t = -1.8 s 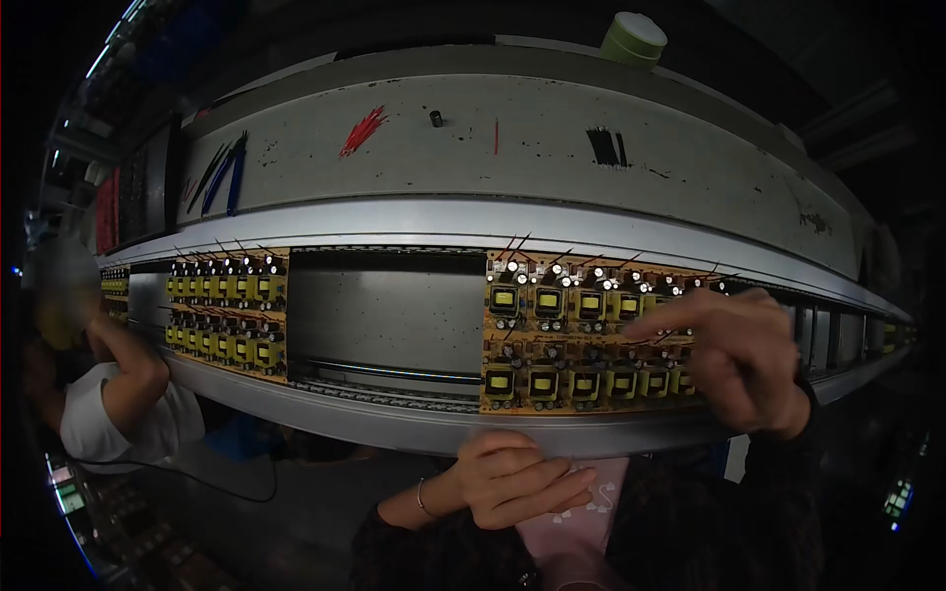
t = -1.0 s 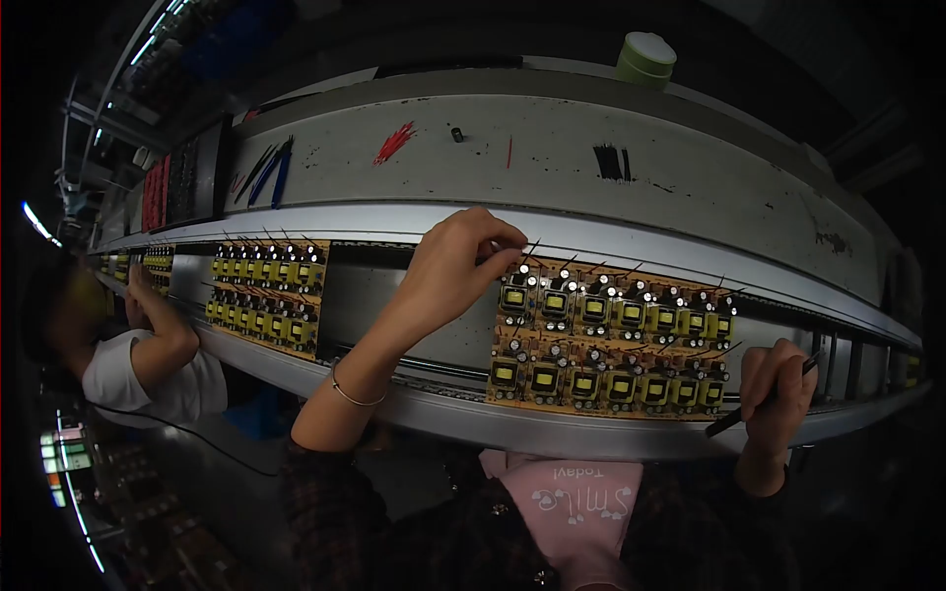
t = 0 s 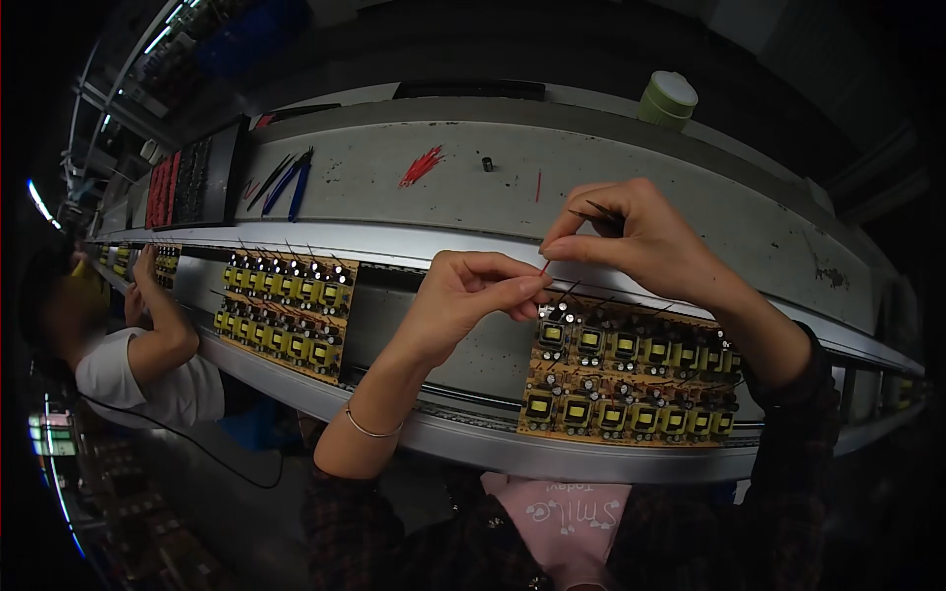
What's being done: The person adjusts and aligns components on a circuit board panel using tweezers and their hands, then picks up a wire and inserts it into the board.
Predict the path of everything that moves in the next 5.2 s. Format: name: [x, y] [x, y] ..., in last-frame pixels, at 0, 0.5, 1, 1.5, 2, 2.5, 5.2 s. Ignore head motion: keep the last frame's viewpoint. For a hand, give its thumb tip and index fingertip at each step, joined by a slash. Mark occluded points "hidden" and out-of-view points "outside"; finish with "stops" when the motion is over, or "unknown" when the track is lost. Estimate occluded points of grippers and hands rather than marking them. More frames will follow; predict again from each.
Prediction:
black tweezers: [603, 219] [611, 222] [588, 247] [578, 233] [571, 237] [571, 269] [572, 276]
short red wire: [545, 266] [549, 267] [539, 273] [536, 257] [527, 261] [522, 277] [561, 294]
left hand: [533, 286]/[545, 277] [535, 288]/[543, 277] [530, 289]/[534, 284] [510, 274]/[512, 265] [509, 280]/[510, 266] [507, 292]/[506, 284] [478, 283]/[475, 274]
right hand: [554, 253]/[558, 257] [557, 258]/[556, 260] [552, 258]/[554, 258] [543, 235]/[577, 270] [528, 254]/[560, 282] [539, 278]/[557, 279] [578, 296]/[590, 281]

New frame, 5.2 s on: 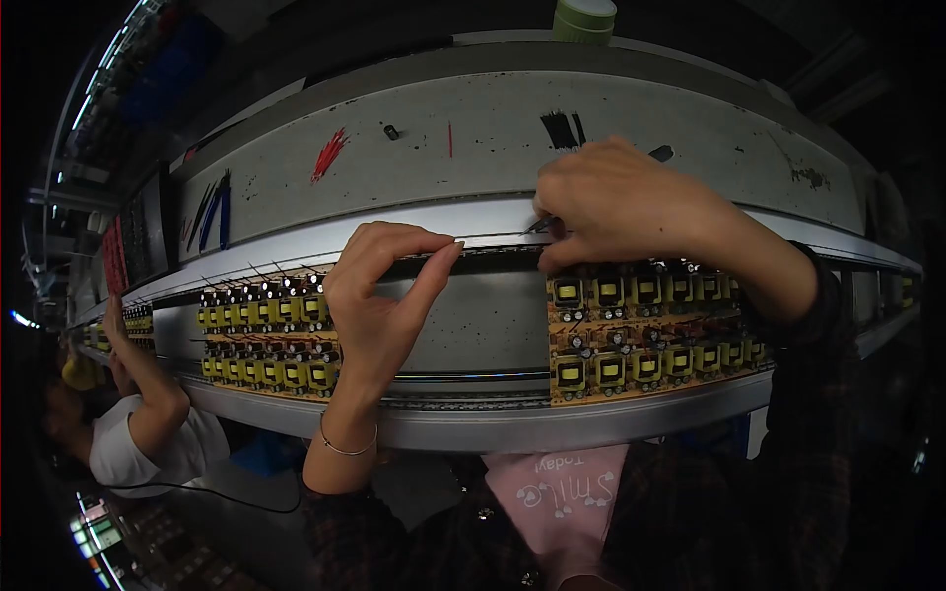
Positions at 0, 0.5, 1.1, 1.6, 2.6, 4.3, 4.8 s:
black tweezers: [553, 223] [685, 278] [807, 350] [739, 370] [698, 350] [804, 328] [824, 334]
short red wire: [544, 245] [565, 249] stops
left hand: [451, 256]/[445, 246] [478, 268]/[478, 252] [558, 275]/[565, 247] [535, 276]/[569, 247] [492, 263]/[511, 240] [467, 267]/[476, 248] [468, 265]/[477, 246]

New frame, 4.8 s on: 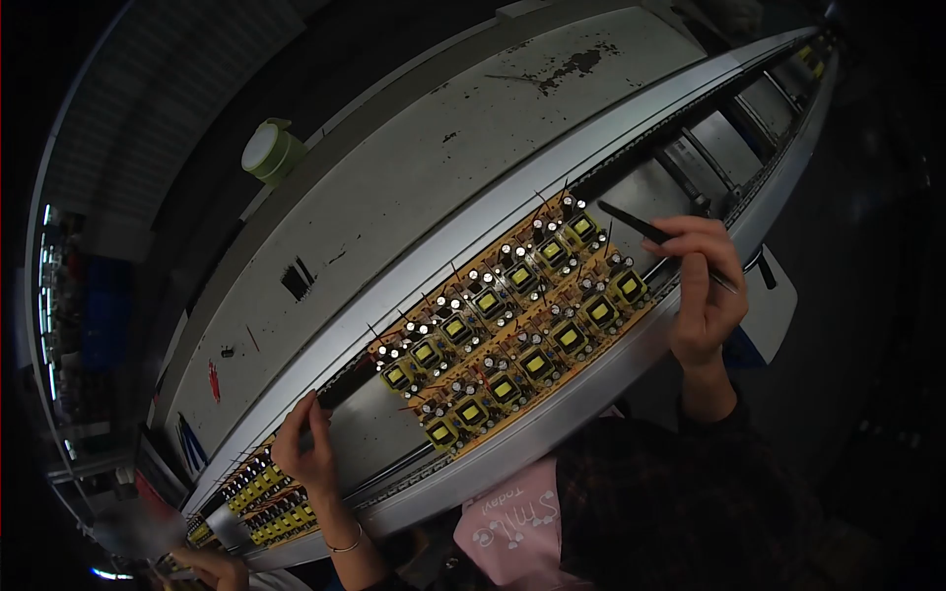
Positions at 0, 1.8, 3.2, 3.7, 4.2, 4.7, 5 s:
black tweezers: [662, 239] [521, 432] [489, 504] [478, 511] [476, 514] [471, 513] [441, 522]
left hand: [315, 407]/[309, 394] [307, 413]/[301, 401] [383, 444]/[379, 426] [415, 451]/[418, 431] [415, 449]/[419, 429] [415, 449]/[421, 429] [415, 447]/[432, 435]
right hand: [683, 258]/[666, 254] [538, 444]/[537, 442] [470, 514]/[472, 513] [461, 522]/[463, 521] [460, 524]/[462, 524] [456, 522]/[455, 524] [451, 529]/[446, 530]

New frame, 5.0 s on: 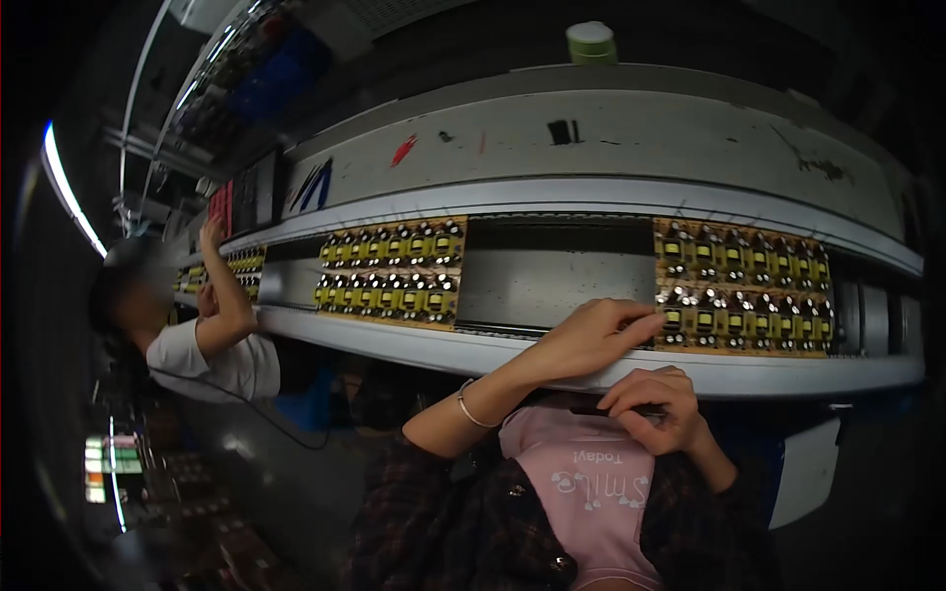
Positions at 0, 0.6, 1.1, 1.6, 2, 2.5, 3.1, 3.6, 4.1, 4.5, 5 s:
black tweezers: [613, 411] [578, 401] [553, 373] [439, 336] [379, 322] [337, 242] [353, 247] [351, 228] [357, 251] [549, 208] [558, 231]
left hand: [651, 321]/[650, 329] [691, 326]/[681, 330] [418, 300]/[415, 285] [418, 361]/[418, 334] [359, 336]/[356, 317] [297, 305]/[288, 296] [304, 302]/[295, 292] [335, 286]/[325, 274] [337, 295]/[329, 283] [313, 279]/[309, 271] [327, 279]/[323, 272]
right hand: [616, 425]/[612, 422] [589, 401]/[584, 403] [567, 373]/[563, 366] [441, 347]/[435, 333] [388, 318]/[375, 309] [334, 261]/[325, 250] [348, 262]/[343, 257] [348, 244]/[342, 242] [357, 268]/[347, 265] [543, 228]/[533, 210] [560, 247]/[554, 228]

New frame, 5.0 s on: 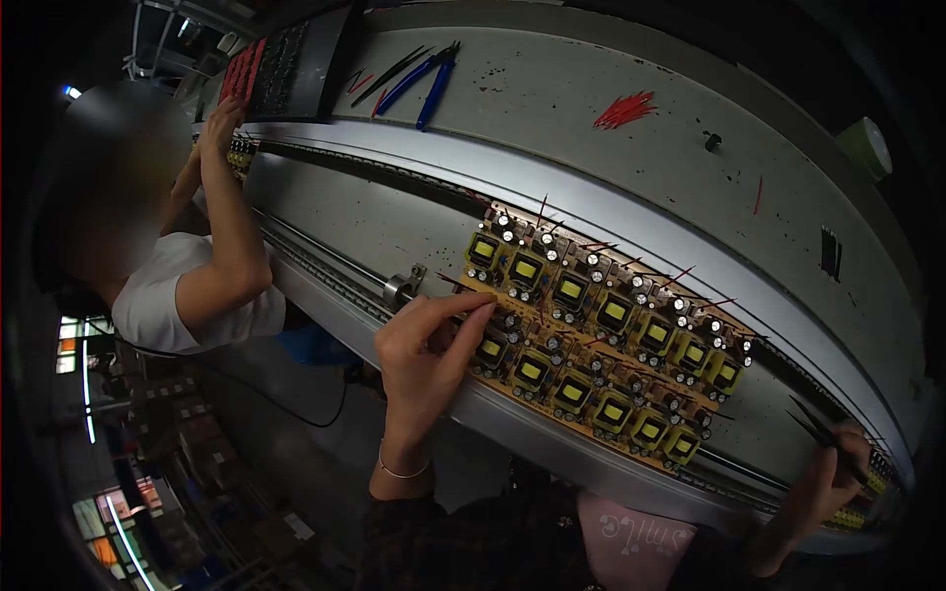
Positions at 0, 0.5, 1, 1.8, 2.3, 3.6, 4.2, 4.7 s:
black tweezers: [831, 442] [827, 443] [829, 440] [824, 435] [784, 496] [667, 482] [631, 464] [592, 446]
left hand: [486, 314]/[484, 298] [490, 315]/[491, 298] [494, 336]/[494, 306] [442, 316]/[443, 288] [439, 304]/[444, 279] [434, 303]/[440, 275] [428, 298]/[434, 271] [426, 294]/[430, 272]
right hand: [820, 451]/[833, 443] [819, 452]/[833, 444] [827, 446]/[839, 439] [832, 434]/[837, 377] [802, 483]/[788, 454] [633, 478]/[655, 481] [587, 447]/[609, 456] [547, 422]/[565, 433]

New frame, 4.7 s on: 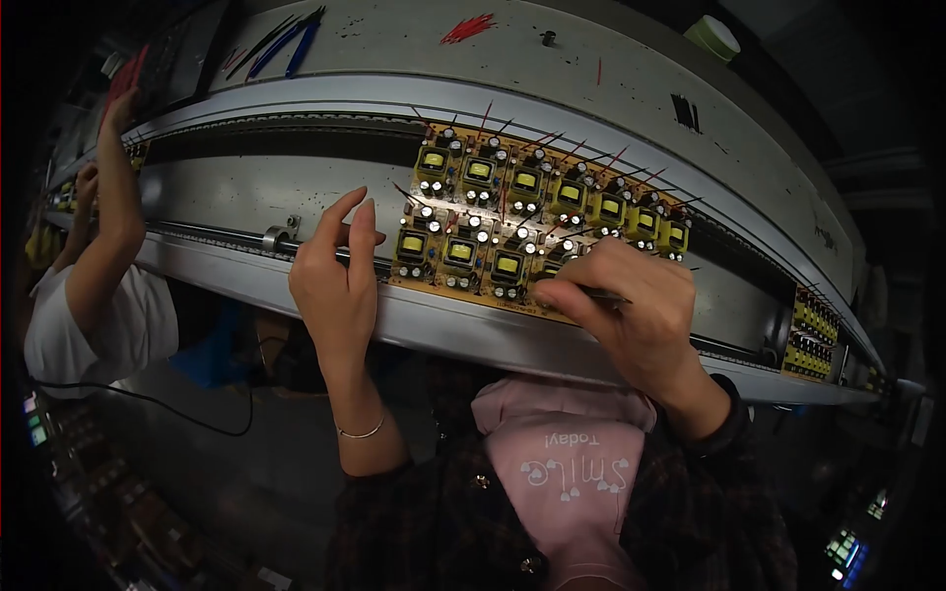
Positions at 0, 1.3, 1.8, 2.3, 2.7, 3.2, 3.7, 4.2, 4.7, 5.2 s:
black tweezers: [597, 294] [463, 227] [516, 272] [495, 271] [499, 270] [564, 152] [573, 150] [587, 162] [638, 213] [592, 254]
left hand: [369, 209]/[364, 196] [354, 209]/[344, 202] [376, 259]/[371, 255] [435, 284]/[428, 276] [437, 279]/[441, 271] [438, 279]/[444, 278] [448, 281]/[450, 283] [462, 290]/[463, 287] [419, 277]/[422, 271] [390, 239]/[382, 235]
right hand: [543, 289]/[566, 291] [417, 243]/[434, 240] [512, 273]/[471, 249] [515, 258]/[473, 245] [520, 247]/[499, 239] [514, 246]/[514, 238] [525, 245]/[524, 237] [530, 254]/[531, 248] [563, 285]/[526, 267] [540, 320]/[527, 303]

